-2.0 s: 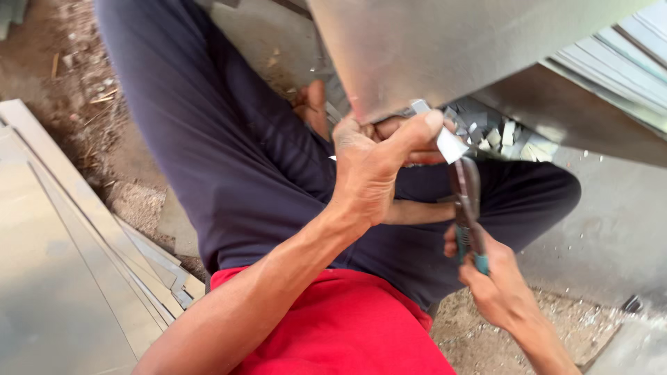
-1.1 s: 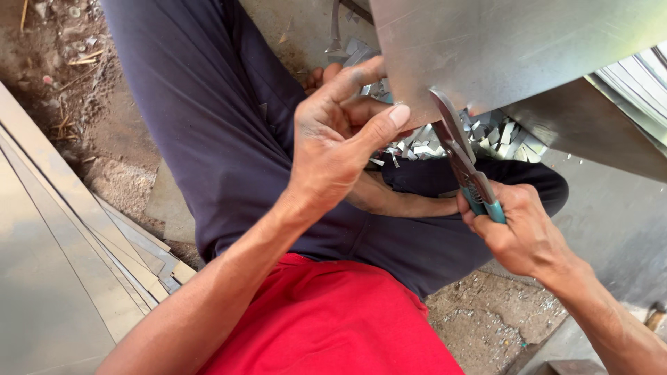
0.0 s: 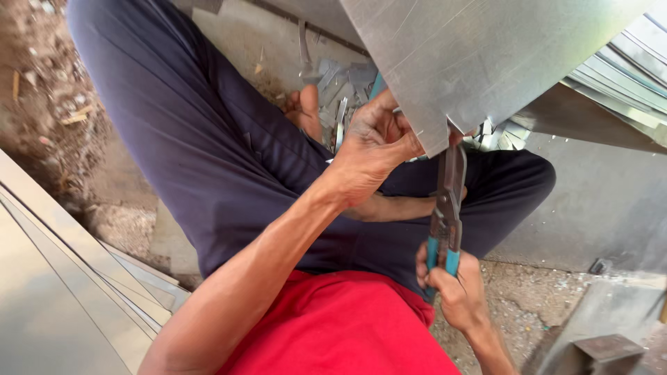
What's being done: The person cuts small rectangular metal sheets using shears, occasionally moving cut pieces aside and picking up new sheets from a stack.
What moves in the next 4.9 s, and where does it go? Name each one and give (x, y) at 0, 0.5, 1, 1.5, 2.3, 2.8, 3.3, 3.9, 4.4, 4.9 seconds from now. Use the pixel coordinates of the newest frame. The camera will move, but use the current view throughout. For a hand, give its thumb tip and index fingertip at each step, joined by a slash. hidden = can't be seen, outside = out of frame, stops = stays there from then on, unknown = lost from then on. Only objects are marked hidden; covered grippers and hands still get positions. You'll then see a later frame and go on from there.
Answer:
metal shears with teal handles: (448, 206) (455, 228) (463, 225) (465, 214) (461, 220) (459, 222) (420, 205) (416, 189) (392, 220) (413, 201)
thin silver metal sheet: (479, 54) (466, 37) (501, 35) (520, 77) (510, 80) (497, 107) (562, 130) (624, 104) outside outside
left hand: (425, 137)/(432, 96) (416, 145)/(425, 136) (492, 162)/(479, 152) (540, 180)/(528, 171) (516, 170)/(507, 165) (533, 178)/(521, 171) (424, 124)/(428, 107) (475, 119)/(452, 91) outside/(659, 116) (472, 2)/outside
right hand: (429, 276)/(416, 263) (430, 276)/(420, 263) (438, 279)/(425, 251) (435, 266)/(426, 232) (430, 270)/(420, 241) (430, 268)/(416, 251) (419, 274)/(398, 242) (418, 238)/(417, 231) (384, 252)/(379, 248) (404, 253)/(394, 247)

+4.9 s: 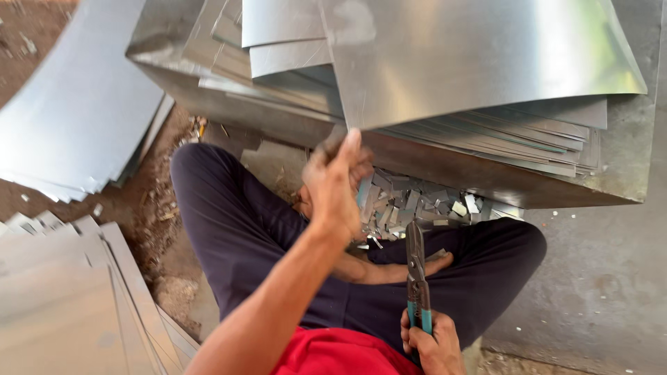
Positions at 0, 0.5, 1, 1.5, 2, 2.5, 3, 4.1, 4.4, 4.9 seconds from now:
metal shears with teal handles: (417, 279) (413, 253) (383, 211) (399, 205) (451, 271) (417, 252) (417, 243) (450, 275) (447, 259) (441, 258)
thin silver metal sheet: (479, 54) (410, 62) (350, 90) (344, 92) (390, 107) (444, 143) (441, 158) (391, 120) (403, 128) (395, 130)
left hand: (354, 135)/(350, 132) (325, 150)/(331, 149) (291, 184)/(288, 167) (283, 185)/(276, 180) (360, 151)/(375, 179) (364, 175)/(370, 173) (367, 176)/(373, 178) (444, 176)/(445, 187) (469, 192)/(462, 188) (471, 185)/(467, 180)
right hand: (414, 331)/(405, 325) (434, 291)/(424, 288) (412, 255)/(402, 236) (436, 226)/(439, 227) (457, 323)/(452, 325) (417, 307)/(403, 288) (422, 295)/(414, 281) (425, 326)/(412, 303) (420, 304)/(410, 284) (411, 307)/(399, 293)

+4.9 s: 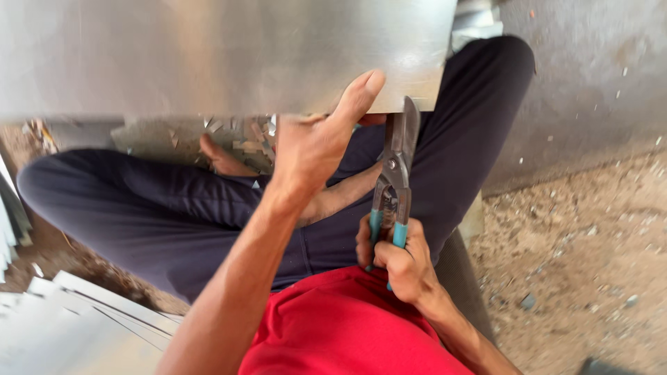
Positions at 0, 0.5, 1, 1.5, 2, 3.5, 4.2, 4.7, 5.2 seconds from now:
metal shears with teal handles: (395, 177) (360, 181) (342, 170) (379, 195) (391, 185) (352, 183) (280, 196) (382, 163) (292, 161)
thin silver metal sheet: (229, 57) (268, 64) (264, 63) (268, 63) (257, 33) (117, 87) outside outside outside
left hand: (376, 85)/(374, 73) (264, 160)/(218, 95) (258, 161)/(214, 101) (262, 160)/(261, 147) (409, 103)/(404, 97) outside outside (12, 170)/outside (57, 181)/(69, 165)
right hand: (381, 250)/(363, 239) (396, 250)/(358, 211) (371, 225)/(361, 216) (401, 253)/(390, 252) (366, 255)/(346, 225) (357, 247)/(347, 237) (314, 236)/(304, 227) (384, 196)/(380, 189) (329, 206)/(316, 188)

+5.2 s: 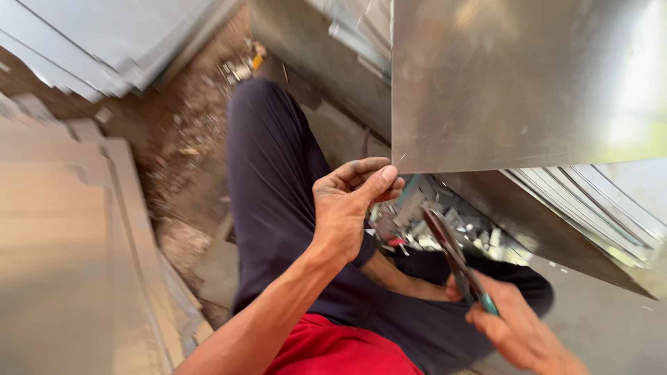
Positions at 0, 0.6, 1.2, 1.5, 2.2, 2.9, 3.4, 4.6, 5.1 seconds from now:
metal shears with teal handles: (459, 264) (477, 213) (471, 294) (458, 301) (463, 271) (481, 298) (503, 298) (458, 255) (457, 254)
thin silver metal sheet: (532, 83) (474, 84) (521, 86) (524, 112) (580, 225) (571, 205) (567, 200) (549, 184) (538, 178)
left hand: (388, 170)/(387, 161) (379, 175)/(348, 171) (418, 99)/(414, 134) (500, 190)/(482, 202) (508, 221)/(505, 218) (545, 184)/(510, 209) (573, 264)/(564, 252) (480, 216)/(483, 154) (474, 213)/(475, 152)
right hand: (475, 318)/(457, 292) (512, 251)/(508, 245) (481, 338)/(479, 329) (453, 344)/(446, 340) (443, 316)/(432, 291) (467, 346)/(450, 316) (477, 338)/(466, 311) (461, 312)/(437, 267) (456, 299)/(449, 291)

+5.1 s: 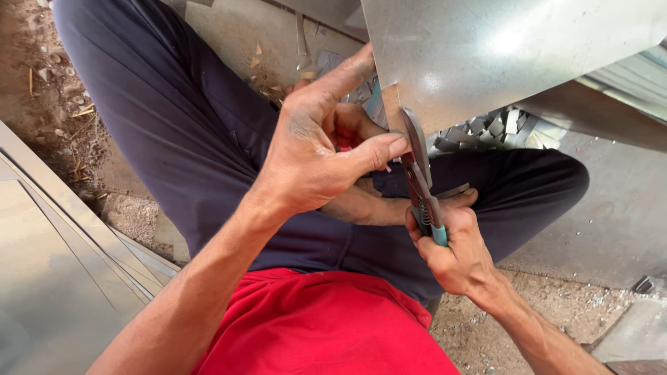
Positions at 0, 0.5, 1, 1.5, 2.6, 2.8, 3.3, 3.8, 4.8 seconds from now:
metal shears with teal handles: (420, 182) (422, 181) (476, 240) (501, 216) (504, 221) (492, 217) (475, 215) (472, 203) (490, 226)
thin silver metal sheet: (495, 50) (546, 62) (584, 41) outside outside outside outside outside (505, 120)
left hand: (398, 143)/(381, 35) (376, 144)/(407, 76) (500, 121)/(465, 132) (606, 196)/(594, 178) (595, 204)/(585, 182) (590, 199)/(583, 177) (575, 188)/(562, 170) (579, 188)/(566, 165) (448, 194)/(447, 167)
right hand: (423, 240)/(415, 231) (434, 244)/(426, 232) (436, 289)/(424, 260) (456, 277)/(439, 249) (454, 280)/(447, 270) (440, 273)/(430, 263) (442, 283)/(429, 236) (432, 263)/(421, 244) (499, 281)/(483, 249)

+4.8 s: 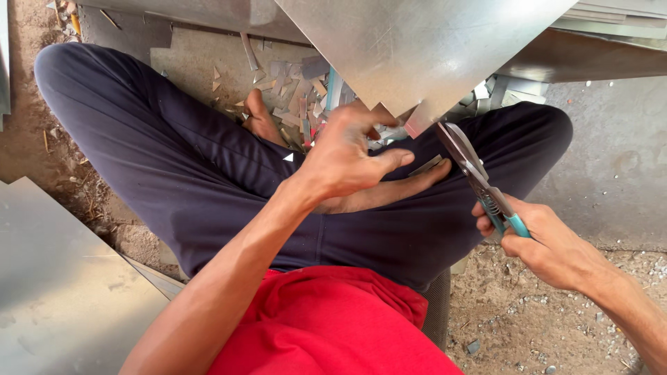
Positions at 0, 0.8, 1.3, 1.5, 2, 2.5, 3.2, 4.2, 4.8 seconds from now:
metal shears with teal handles: (482, 182) (450, 190) (452, 208) (458, 186) (397, 166) (403, 151) (409, 174) (406, 146) (421, 182)
thin silver metal sheet: (422, 50) outside outside outside outside outside (281, 0) (233, 4) (241, 27)
left hand: (409, 151)/(404, 123) (391, 126)/(382, 76) (593, 142)/(564, 31) (304, 72)/(340, 65) (308, 89)/(308, 68) (307, 89)/(311, 64) (377, 67)/(389, 62) (332, 51)/(335, 70) (380, 88)/(378, 86)
right hand: (501, 239)/(481, 209) (482, 232)/(480, 234) (452, 255)/(448, 244) (455, 242)/(445, 235) (404, 245)/(386, 215) (406, 223)/(392, 206) (390, 251)/(370, 200) (429, 200)/(433, 194) (405, 243)/(397, 236)

